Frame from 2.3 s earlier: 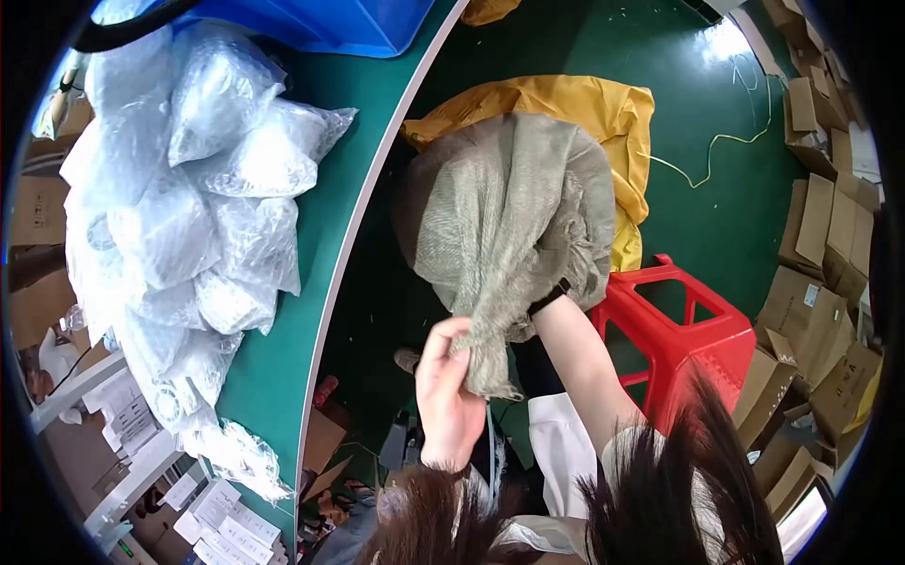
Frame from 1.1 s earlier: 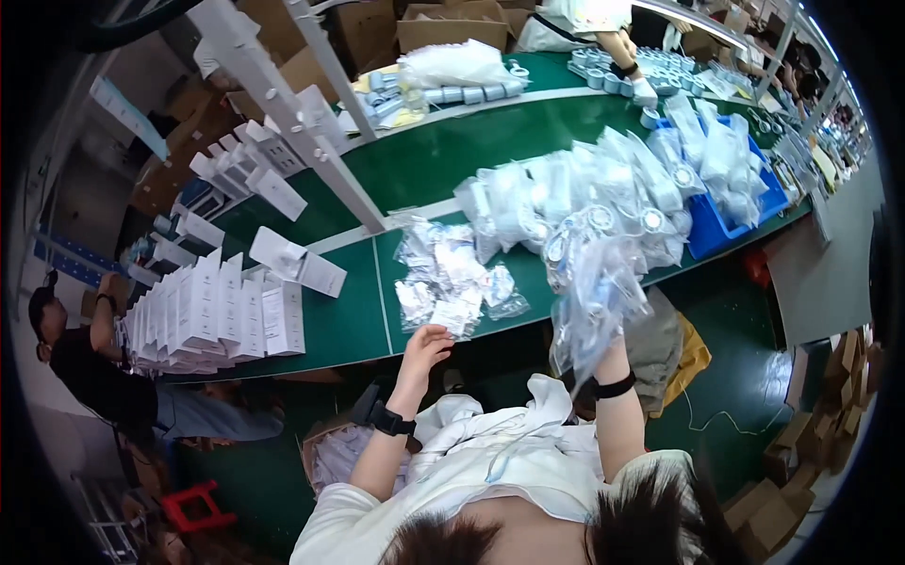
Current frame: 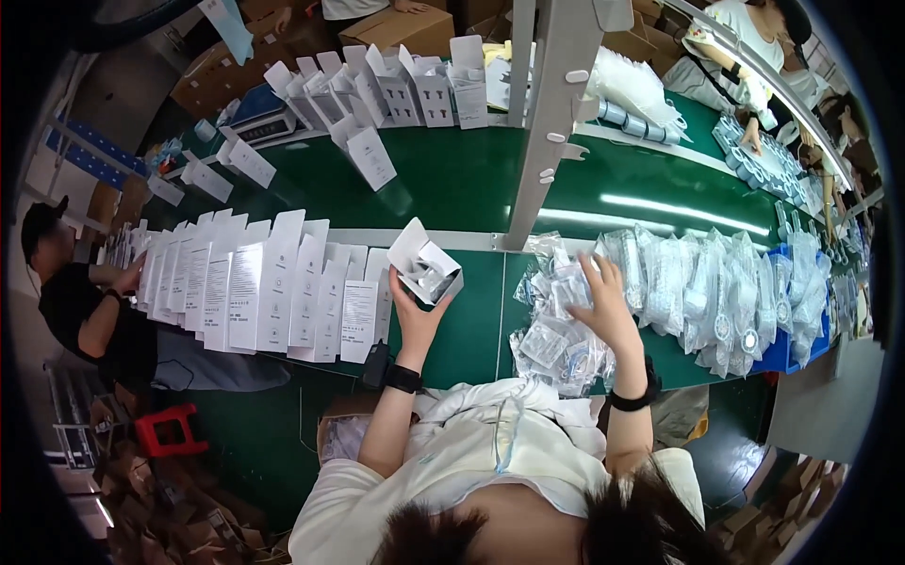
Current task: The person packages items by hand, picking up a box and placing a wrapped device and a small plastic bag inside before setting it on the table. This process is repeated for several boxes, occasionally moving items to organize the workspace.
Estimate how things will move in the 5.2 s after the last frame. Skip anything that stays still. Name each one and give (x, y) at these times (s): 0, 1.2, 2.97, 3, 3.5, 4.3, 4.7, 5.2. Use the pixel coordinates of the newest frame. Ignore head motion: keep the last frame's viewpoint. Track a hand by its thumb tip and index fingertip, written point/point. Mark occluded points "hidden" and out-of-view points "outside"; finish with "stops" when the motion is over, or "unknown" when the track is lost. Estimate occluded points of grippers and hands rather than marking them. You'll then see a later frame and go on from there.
white carton box: (426, 266) (486, 281) (389, 203) (391, 201) (390, 212) stops
white carton box: (280, 282) (280, 282) (260, 271) (266, 265) (516, 319) (485, 277) (480, 281) (473, 297)
bubble-wrapped device: hidden hidden hidden hidden (672, 291) (669, 273) (540, 252) (529, 268)
left hand: (450, 300)/(392, 269) (468, 293)/(461, 292) (300, 329)/(237, 295) (306, 333)/(236, 302) (496, 366)/(461, 322) (492, 311)/(461, 282) (494, 311)/(458, 289) (492, 321)/(452, 290)
right hand: (569, 303)/(579, 252) (594, 255)/(605, 245) (400, 247)/(424, 186) (397, 246)/(420, 185) (521, 350)/(531, 282) (661, 262)/(688, 235) (519, 261)/(567, 224) (512, 288)/(532, 248)

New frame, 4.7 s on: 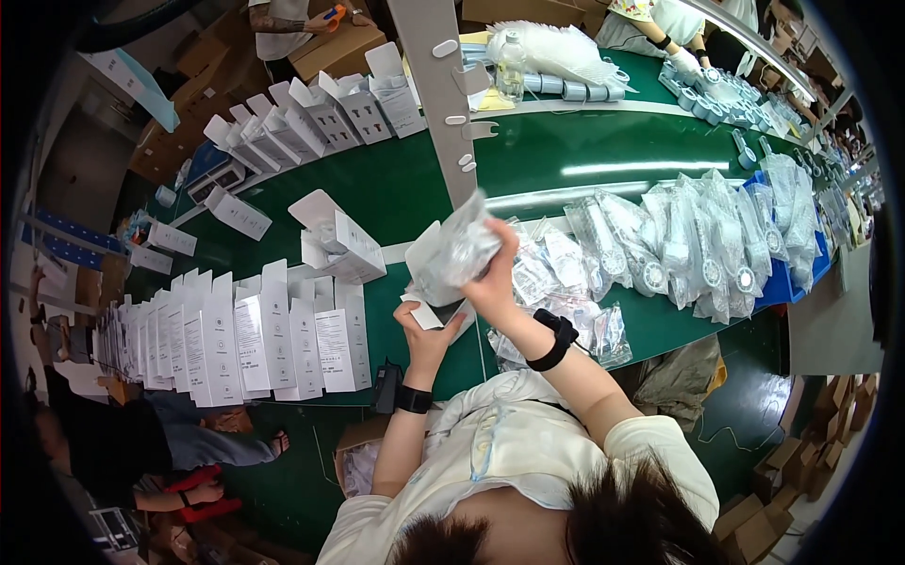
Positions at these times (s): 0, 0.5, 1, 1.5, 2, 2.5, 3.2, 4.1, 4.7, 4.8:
white carton box: (436, 290) (434, 307) (424, 305) (428, 307) (414, 307) (410, 312) (410, 311) (392, 229) (386, 222) (386, 222)
white carton box: (342, 342) (342, 342) (342, 342) (342, 342) (342, 342) (342, 342) (342, 342) (336, 336) (399, 342) (429, 335)
bubble-wrapped device: (458, 250) (448, 270) (438, 281) (443, 280) (422, 309) (415, 314) hidden (396, 230) (385, 222) (385, 222)
small clear accessory bag: hidden hidden hidden hidden hidden (506, 244) (402, 326) hidden hidden hidden
left hand: (460, 316)/(417, 303) (460, 326)/(412, 305) (453, 329)/(405, 316) (464, 331)/(417, 327) (441, 335)/(395, 328) (416, 336)/(402, 330) (401, 321)/(394, 321) (345, 334)/(308, 324) (423, 387)/(364, 362) (446, 386)/(375, 347)
right hand: (460, 262)/(500, 211) (460, 291)/(467, 246) (458, 294)/(470, 251) (447, 311)/(459, 281) (511, 262)/(509, 248) (508, 240)/(511, 225) (448, 317)/(424, 317) (397, 265)/(420, 192) (418, 369)/(431, 305) (432, 378)/(437, 301)

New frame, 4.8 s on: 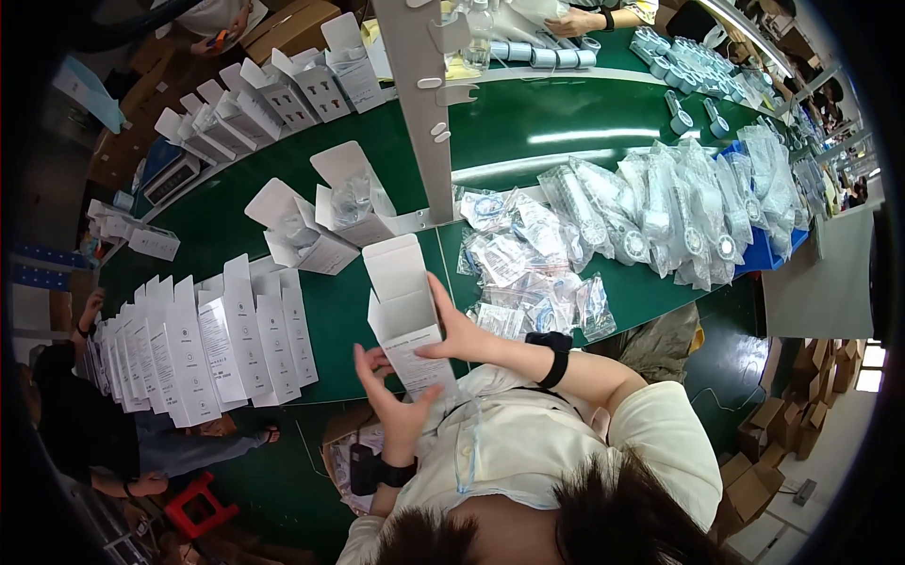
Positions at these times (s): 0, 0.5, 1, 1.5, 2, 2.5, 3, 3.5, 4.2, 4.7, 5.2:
white carton box: (409, 319) (441, 249) (445, 245) (423, 268) (413, 282) (405, 278) (404, 278) (354, 267) (337, 273) (325, 277) (325, 277)
white carton box: hidden hidden hidden hidden (186, 353) (186, 353) (186, 353) (185, 360) (317, 309) (445, 266) (435, 250)
bubble-wrapped device: (574, 209) (577, 201) (626, 189) (432, 236) (418, 290) (398, 286) (378, 281) (359, 277) (335, 281) (318, 283) (318, 283)
bubble-wrapped device: hidden hidden hidden hidden hidden hidden hidden (600, 197) (600, 197) (603, 191) (625, 203)
small clear accessory bag: hidden hidden hidden hidden (477, 206) (432, 286) (418, 287) hidden hidden hidden hidden
left hand: (432, 374)/(352, 339) (461, 294)/(434, 251) (466, 286)/(427, 264) (464, 293)/(419, 279) (433, 311)/(404, 290) (403, 291)/(393, 290) (403, 290)/(395, 287) (246, 349)/(195, 337) (343, 393)/(277, 366) (453, 317)/(402, 260) (449, 298)/(415, 277)
right hand: (417, 367)/(415, 283) (567, 202)/(569, 174) (633, 183)/(653, 143) (446, 260)/(440, 235) (484, 196)/(475, 181) (450, 277)/(448, 268) (441, 322)/(420, 291) (372, 313)/(373, 236) (418, 385)/(392, 279) (584, 209)/(590, 205) (615, 185)/(623, 156)

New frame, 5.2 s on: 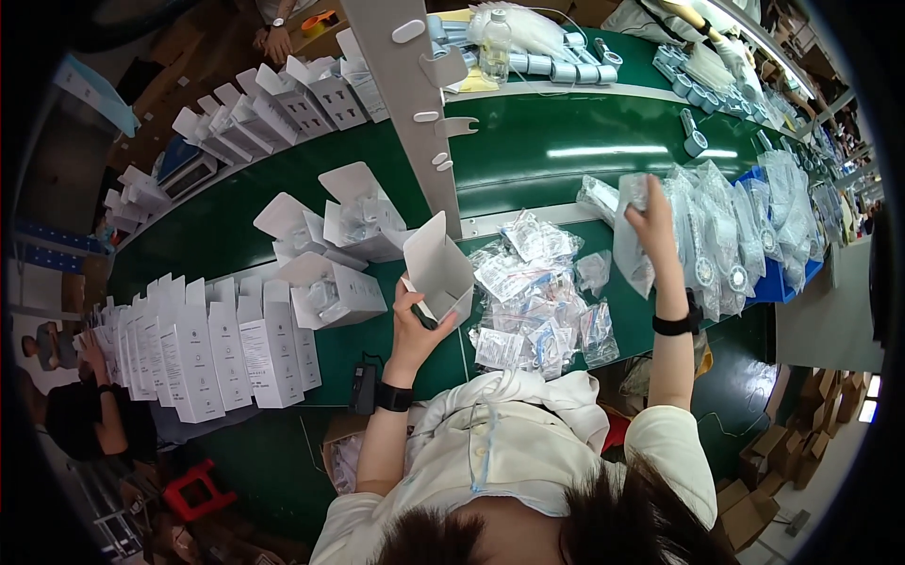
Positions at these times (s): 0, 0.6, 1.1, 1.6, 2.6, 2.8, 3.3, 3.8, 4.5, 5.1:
white carton box: (332, 292) (332, 292) (332, 292) (332, 292) (300, 292) (276, 299) stops
white carton box: (438, 273) (418, 298) (437, 295) (422, 297) (330, 288) stops
white carton box: hidden hidden hidden hidden (203, 347) (203, 347) (387, 320) (454, 292) (429, 308) (412, 315)
bubble-wrapped device: (636, 233) (419, 301) (443, 301) (397, 297) (330, 291) stops
bubble-wrapped device: hidden (617, 214) (617, 214) (617, 214) (617, 214) (617, 214) (617, 214) (615, 197) (459, 238) (411, 331)
small clear accessory bag: (594, 271) (594, 271) (600, 269) (432, 297) hidden hidden hidden hidden hidden hidden
left hand: (453, 316)/(420, 295) (456, 322)/(412, 316) (451, 321)/(432, 300) (424, 298)/(417, 297) (334, 319)/(317, 314) (250, 354)/(212, 343) (364, 400)/(308, 385) (464, 339)/(427, 285) (459, 306)/(409, 294) (438, 339)/(395, 321)
right hand: (629, 212)/(639, 182) (436, 304)/(421, 267) (593, 262)/(602, 239) (449, 334)/(441, 330) (371, 315)/(381, 260) (383, 314)/(394, 261) (407, 393)/(405, 305) (594, 206)/(601, 174) (509, 202)/(509, 186) (519, 235)/(525, 207)

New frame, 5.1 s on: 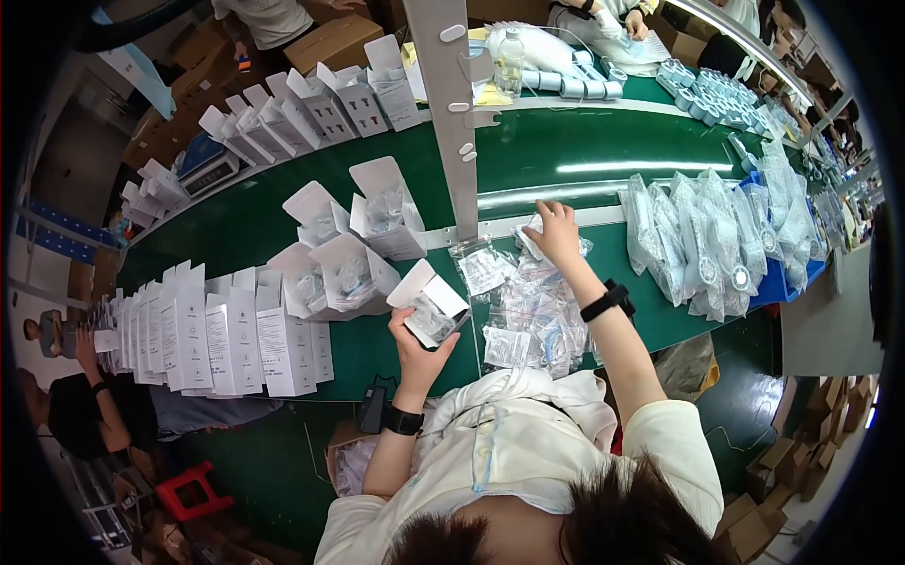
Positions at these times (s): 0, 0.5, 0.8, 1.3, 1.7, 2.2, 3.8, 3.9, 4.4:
white carton box: (430, 305) (424, 296) (422, 298) (427, 296) (420, 298) (421, 251) (396, 250) stops
white carton box: hidden hidden hidden hidden hidden (191, 322) (480, 271) (477, 274) (431, 309)
bubble-wrapped device: (428, 319) (424, 313) (430, 315) (427, 314) (425, 313) (420, 253) (393, 260) stops
bubble-wrapped device: hidden hidden hidden hidden (640, 236) (640, 236) (590, 220) (574, 230) (461, 290)
small clear accessory bag: (537, 237) (530, 230) (452, 302) (447, 284) (436, 302) hidden hidden hidden hidden
left hand: (453, 332)/(413, 312) (443, 324)/(421, 299) (451, 320)/(426, 299) (424, 303)/(417, 302) (419, 305)/(413, 303) (221, 342)/(169, 335) (493, 312)/(456, 282) (493, 312)/(454, 284) (462, 344)/(418, 318)
right hand: (530, 238)/(535, 213) (542, 230)/(554, 216) (472, 304)/(443, 296) (467, 280)/(454, 270) (466, 307)/(439, 284) (417, 292)/(446, 228) (607, 212)/(642, 180) (591, 222)/(629, 187) (505, 309)/(475, 298)

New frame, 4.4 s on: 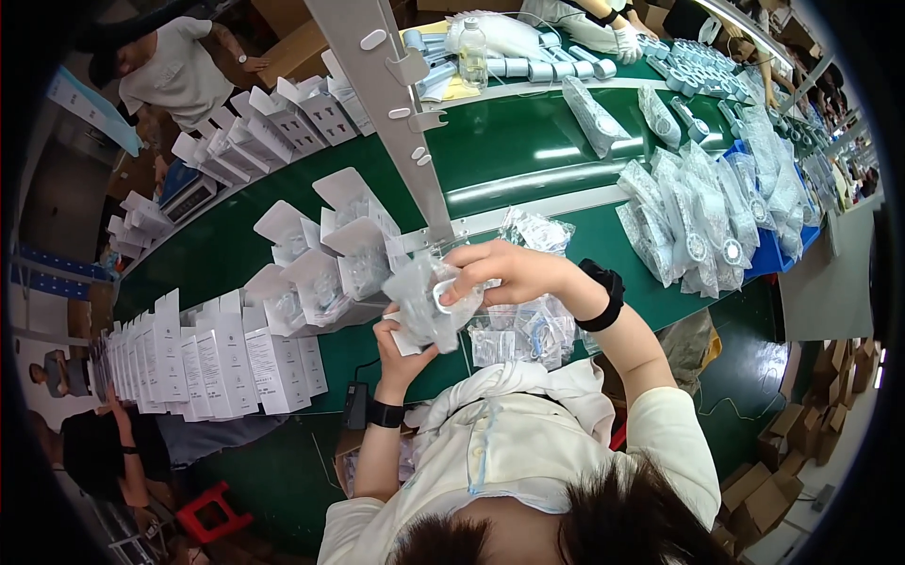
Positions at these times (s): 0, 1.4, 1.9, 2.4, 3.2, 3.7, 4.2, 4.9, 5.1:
white carton box: (412, 314) (408, 325) (332, 342) stops
white carton box: hidden hidden (227, 359) (237, 356) (482, 251) (476, 287) (450, 265) (418, 317) (413, 318)
bubble-wrapped device: (431, 297) hidden (331, 344) stops
bubble-wrapped device: (594, 117) (594, 117) (594, 117) (594, 117) (550, 190) (513, 282) (467, 261) (389, 321) (376, 334)
small clear accessory bag: hidden (408, 350) (337, 366) (332, 366) (332, 366) (332, 366) (332, 366) hidden hidden
small clear accessory bag: hidden (482, 221) (482, 221) (482, 221) hidden hidden hidden (491, 211) (472, 250)
left hand: (446, 346)/(400, 324) (399, 329)/(394, 327) (312, 353)/(308, 349) (245, 387)/(210, 376) (487, 326)/(429, 279) (480, 320)/(440, 274) (485, 307)/(436, 287) (441, 343)/(411, 328) (422, 334)/(408, 329)
right hand: (481, 311)/(446, 304) (427, 357)/(420, 347) (403, 361)/(380, 322) (510, 192)/(510, 172) (554, 194)/(561, 170) (531, 252)/(524, 237) (502, 252)/(521, 221) (499, 219)/(496, 196) (478, 256)/(478, 232)

